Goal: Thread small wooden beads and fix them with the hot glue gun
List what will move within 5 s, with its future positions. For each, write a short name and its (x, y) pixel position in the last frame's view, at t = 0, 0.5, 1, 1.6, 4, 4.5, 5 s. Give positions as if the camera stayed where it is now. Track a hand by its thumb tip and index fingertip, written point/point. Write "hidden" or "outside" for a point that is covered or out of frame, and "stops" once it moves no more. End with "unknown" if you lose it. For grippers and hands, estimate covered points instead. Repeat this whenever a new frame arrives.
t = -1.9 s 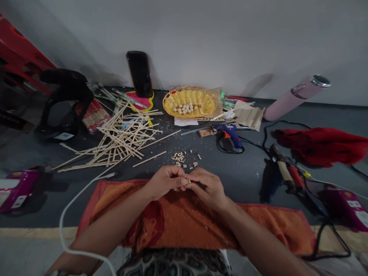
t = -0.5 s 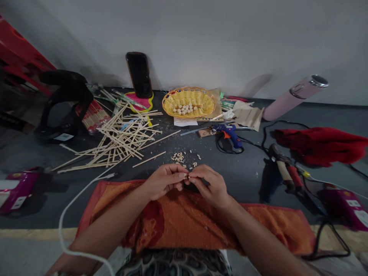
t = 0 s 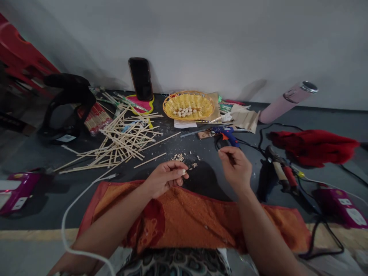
blue hot glue gun: (227, 133) (227, 133) (226, 132) (238, 139) (209, 158) (214, 154) (222, 145)
small wooden bead cluster: (184, 172) (181, 170) (180, 166) (179, 164) (178, 162) stops
left hand: (184, 172)/(186, 168) (180, 170)/(183, 165) (179, 166)/(181, 162) (178, 164)/(183, 161) (177, 162)/(177, 161) stops
right hand: (219, 155)/(218, 153) (213, 158)/(207, 153) (226, 138)/(230, 137) (233, 153)/(233, 146) (213, 176)/(208, 164) (221, 167)/(215, 160) unknown

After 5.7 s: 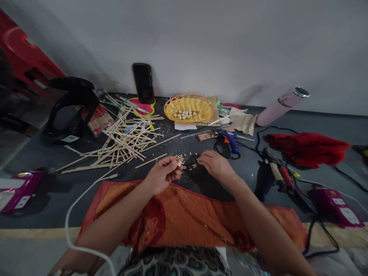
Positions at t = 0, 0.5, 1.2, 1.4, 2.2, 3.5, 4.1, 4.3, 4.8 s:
small wooden bead cluster: (179, 163) (182, 166) (184, 170) (184, 171) (186, 172) (184, 169) (187, 172) stops
tiny wooden piece: (197, 161) (186, 166) (186, 171) (186, 172) hidden hidden hidden hidden hidden
left hand: (177, 162)/(180, 162) (180, 165)/(181, 163) (183, 169)/(184, 167) (183, 170)/(184, 167) (185, 172)/(182, 172) (183, 167)/(183, 167) (186, 171)/(189, 171) (186, 173)/(189, 172) (185, 173)/(188, 175)
right hand: (202, 161)/(199, 163) (192, 167)/(190, 167) (188, 172)/(189, 172) (188, 172)/(189, 170) (188, 173)/(187, 173) (190, 174)/(184, 166) (189, 176)/(185, 168) stops

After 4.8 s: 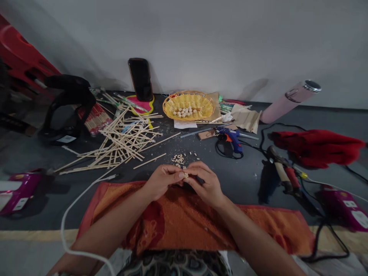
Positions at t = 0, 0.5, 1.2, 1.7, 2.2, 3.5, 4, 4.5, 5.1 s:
small wooden bead cluster: (186, 176) (186, 177) (185, 175) (185, 174) (184, 175) (187, 177) (186, 177) (187, 175) (186, 158)
left hand: (184, 174)/(186, 176) (185, 176)/(186, 181) (184, 174)/(187, 177) (185, 174)/(187, 179) (186, 175)/(184, 183) (186, 176)/(185, 184) (185, 177)/(186, 183) (186, 175)/(187, 182) (185, 160)/(186, 163)
right hand: (187, 179)/(183, 171) (190, 177)/(184, 172) (191, 178)/(186, 168) (189, 179)/(184, 171) (188, 178)/(183, 173) (191, 181)/(187, 171) (190, 180)/(187, 176) (191, 177)/(186, 174) (191, 162)/(185, 155)

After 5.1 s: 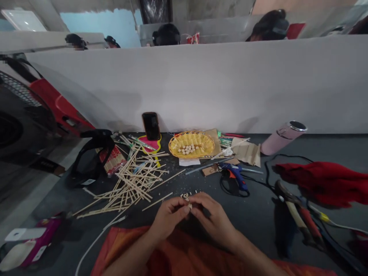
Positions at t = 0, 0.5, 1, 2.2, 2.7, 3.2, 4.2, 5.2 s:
blue hot glue gun: (235, 172) (235, 172) (235, 172) (235, 172) (235, 172) (235, 172) (243, 176) (219, 215)
small wooden bead cluster: (190, 205) (193, 185) (194, 193) (194, 191) (194, 187) (193, 191) (189, 203) (187, 204)
left hand: (189, 208)/(191, 209) (190, 189)/(192, 188) (193, 193)/(196, 196) (192, 192)/(193, 185) (192, 190)/(193, 185) (190, 191)/(191, 189) (187, 205)/(188, 202) (186, 204)/(186, 201)
right hand: (195, 210)/(189, 203) (198, 190)/(192, 183) (200, 195)/(193, 190) (199, 190)/(194, 189) (199, 187)/(195, 187) (208, 186)/(203, 179) (239, 185)/(238, 182) (220, 228)/(214, 229)

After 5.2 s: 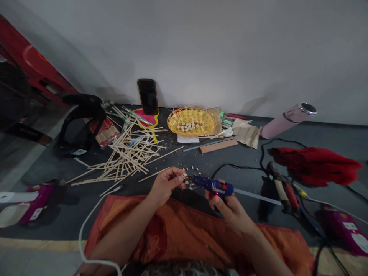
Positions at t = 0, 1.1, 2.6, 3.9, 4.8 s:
blue hot glue gun: (216, 187) (217, 189) hidden (234, 152) (234, 152)
left hand: (184, 177)/(184, 174) (184, 178)/(184, 175) (185, 180)/(187, 176) (187, 184)/(186, 182) (187, 183)/(186, 182)

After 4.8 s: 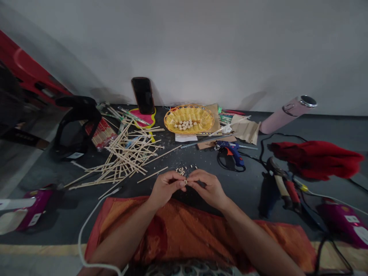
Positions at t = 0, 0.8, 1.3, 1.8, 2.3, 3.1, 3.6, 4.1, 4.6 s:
left hand: (185, 182)/(184, 181) (186, 183)/(185, 170) (185, 183)/(186, 186) (186, 183)/(185, 188) (185, 181)/(187, 183) (186, 183)/(185, 185) stops

